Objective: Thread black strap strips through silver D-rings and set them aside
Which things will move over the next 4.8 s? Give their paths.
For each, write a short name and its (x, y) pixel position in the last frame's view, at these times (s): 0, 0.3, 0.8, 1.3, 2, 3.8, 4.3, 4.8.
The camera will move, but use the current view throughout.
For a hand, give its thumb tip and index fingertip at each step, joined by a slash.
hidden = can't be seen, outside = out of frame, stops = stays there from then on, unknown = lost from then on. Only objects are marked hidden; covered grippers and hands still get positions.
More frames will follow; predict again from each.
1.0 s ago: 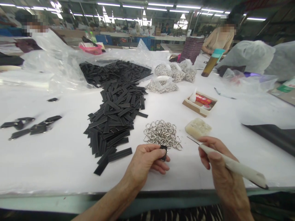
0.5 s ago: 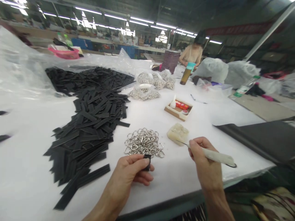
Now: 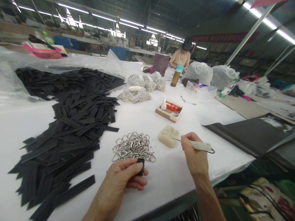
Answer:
awl with white wrapped handle: (197, 145) (195, 145) (193, 155) (181, 155) (175, 147) (178, 171) (167, 174) (155, 179)
folded black strap with D-ring: (141, 166) (141, 167) (143, 168) (144, 171) (143, 175) outside stops
black strap strip: (77, 189) (77, 189) (77, 189) (77, 189) (77, 189) (77, 189) (85, 187) (111, 169)
left hand: (145, 164)/(144, 169) (146, 164)/(145, 170) (146, 168)/(148, 173) (147, 171)/(149, 175) (146, 173)/(148, 183) outside (59, 207)/(81, 199) (111, 177)/(113, 180)
right hand: (183, 137)/(185, 146) (181, 136)/(183, 145) (176, 146)/(179, 158) (163, 151)/(168, 163) (159, 145)/(166, 158) (160, 162)/(164, 155) (158, 164)/(157, 161) (156, 164)/(150, 168)

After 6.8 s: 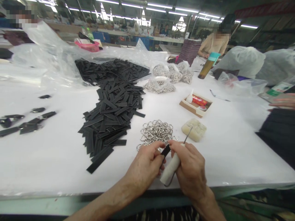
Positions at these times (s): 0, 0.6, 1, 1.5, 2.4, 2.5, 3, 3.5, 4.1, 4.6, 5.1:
awl with white wrapped handle: (172, 167) (186, 170) (173, 172) (179, 173) (179, 161) (178, 161) (179, 159) (178, 157) (177, 157) (174, 157) (186, 159)
black strap strip: (165, 153) (164, 153) (161, 148) (161, 147) (161, 148) (161, 148) (162, 150) stops
silver D-ring: (168, 144) (165, 150) (160, 146) (162, 151) (161, 151) (161, 152) hidden hidden hidden hidden hidden
left hand: (163, 157)/(170, 150) (166, 152)/(165, 140) (164, 150)/(165, 145) (166, 147)/(160, 151) (164, 151)/(167, 155) (164, 152)/(166, 157) (165, 154)/(170, 153) (165, 154)/(168, 157) (166, 153)/(163, 154) (167, 153)/(164, 155) (164, 151)/(165, 154)
right hand: (176, 150)/(169, 148) (179, 151)/(178, 147) (173, 159)/(166, 165) (170, 156)/(171, 158) (167, 149)/(170, 149) (167, 148)/(170, 148) (166, 150)/(171, 150) (166, 150)/(171, 151) (165, 149)/(170, 151) (165, 149)/(169, 150) (172, 147)/(176, 151)

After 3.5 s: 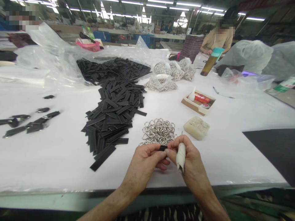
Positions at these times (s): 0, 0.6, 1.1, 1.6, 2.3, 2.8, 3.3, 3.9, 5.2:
awl with white wrapped handle: (181, 155) (179, 156) (176, 156) (188, 157) (248, 148) (232, 138) (252, 149) (215, 145) (238, 161)
black strap strip: (163, 148) (162, 149) (163, 148) (162, 150) (167, 147) (170, 147) (172, 149) (172, 151) (167, 153)
left hand: (167, 152)/(170, 155) (168, 152)/(165, 153) (169, 151)/(166, 153) (166, 149)/(167, 153) (173, 146)/(172, 150) (177, 146)/(175, 150) (176, 148)/(176, 153) (176, 151)/(178, 154) (171, 152)/(171, 157)
right hand: (168, 148)/(173, 149) (167, 147)/(172, 149) (167, 147)/(171, 148) (174, 145)/(178, 149) (222, 129)/(223, 140) (215, 126)/(216, 135) (217, 133)/(218, 143) (194, 137)/(197, 147) (202, 145)/(204, 152)

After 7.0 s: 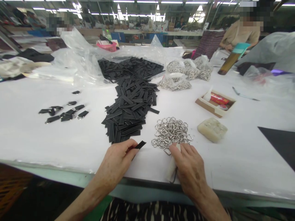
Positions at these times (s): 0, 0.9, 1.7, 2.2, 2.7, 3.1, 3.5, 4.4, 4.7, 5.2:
awl with white wrapped handle: (172, 166) (203, 152) (200, 159) (185, 168) (189, 164) (190, 158) (192, 157) (190, 153) (189, 152) (187, 153)
black strap strip: (139, 145) (172, 151) (172, 148) (173, 144) (172, 141) (173, 142) (173, 144) stops
silver D-ring: hidden (187, 139) (172, 145) (173, 142) (175, 146) (173, 146) hidden hidden hidden hidden
left hand: (137, 148)/(138, 154) (176, 150)/(177, 153) (174, 149)/(174, 139) (175, 147)/(173, 141) (176, 142)/(174, 145) (177, 147)/(180, 147) (176, 146)/(179, 149) (181, 148)/(180, 150) (179, 148)/(178, 151) (179, 148)/(177, 151)
right hand: (176, 152)/(169, 153) (189, 138)/(191, 139) (190, 144)/(192, 147) (182, 153)/(180, 162) (179, 148)/(183, 151) (178, 146)/(182, 149) (180, 144)/(184, 146) (180, 144)/(183, 145) (178, 144)/(182, 146) (177, 143)/(181, 146)

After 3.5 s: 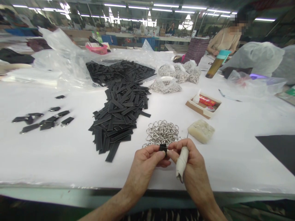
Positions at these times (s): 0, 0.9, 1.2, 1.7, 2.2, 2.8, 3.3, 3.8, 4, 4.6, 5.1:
awl with white wrapped handle: (182, 161) (180, 157) (179, 157) (177, 158) (178, 158) (178, 158) (241, 162) (245, 148) (240, 142) (258, 152) (222, 149)
black strap strip: (163, 149) (164, 149) (163, 149) (163, 150) (162, 150) (163, 151) (164, 148) (171, 147) (172, 147) (171, 149) (171, 151)
left hand: (166, 152)/(169, 153) (171, 153)/(171, 154) (169, 153)/(169, 156) (169, 153)/(167, 157) (167, 152)/(165, 155) (167, 151)/(165, 154) (168, 147)/(166, 149) (175, 147)/(172, 150) (177, 147)/(173, 151) (175, 148)/(174, 153) (175, 152)/(176, 156)
right hand: (170, 149)/(174, 150) (170, 148)/(174, 150) (168, 149)/(173, 151) (167, 148)/(171, 150) (168, 148)/(171, 150) (167, 147)/(171, 151) (211, 147)/(203, 142) (220, 131)/(221, 142) (220, 129)/(221, 140) (224, 133)/(227, 143) (196, 139)/(199, 152)

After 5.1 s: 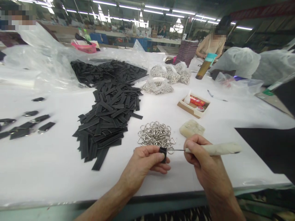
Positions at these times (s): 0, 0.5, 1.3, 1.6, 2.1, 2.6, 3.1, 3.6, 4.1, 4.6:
awl with white wrapped handle: (211, 149) (201, 146) (215, 145) (213, 149) (211, 161) (199, 162) (178, 169) (162, 174) (160, 176) (173, 171)
black strap strip: (163, 155) (164, 157) (159, 159) (158, 159) (126, 152) (70, 146) (6, 140) stops
black strap strip: hidden hidden hidden hidden hidden hidden hidden (115, 140) (137, 155) (146, 155)
left hand: (166, 155)/(168, 159) (168, 156)/(169, 162) (165, 158)/(164, 166) (163, 157)/(163, 165) (129, 151)/(130, 154) (31, 132)/(14, 123) (110, 144)/(113, 144) (112, 144)/(114, 142) (141, 155)/(143, 158) (150, 152)/(154, 147)
right hand: (187, 141)/(190, 154) (180, 141)/(185, 152) (194, 139)/(199, 151) (190, 141)/(194, 152) (183, 148)/(184, 147) (179, 151)/(181, 144) (169, 158)/(168, 155) (164, 159)/(158, 160) (166, 159)/(157, 159) (166, 156)/(161, 154)

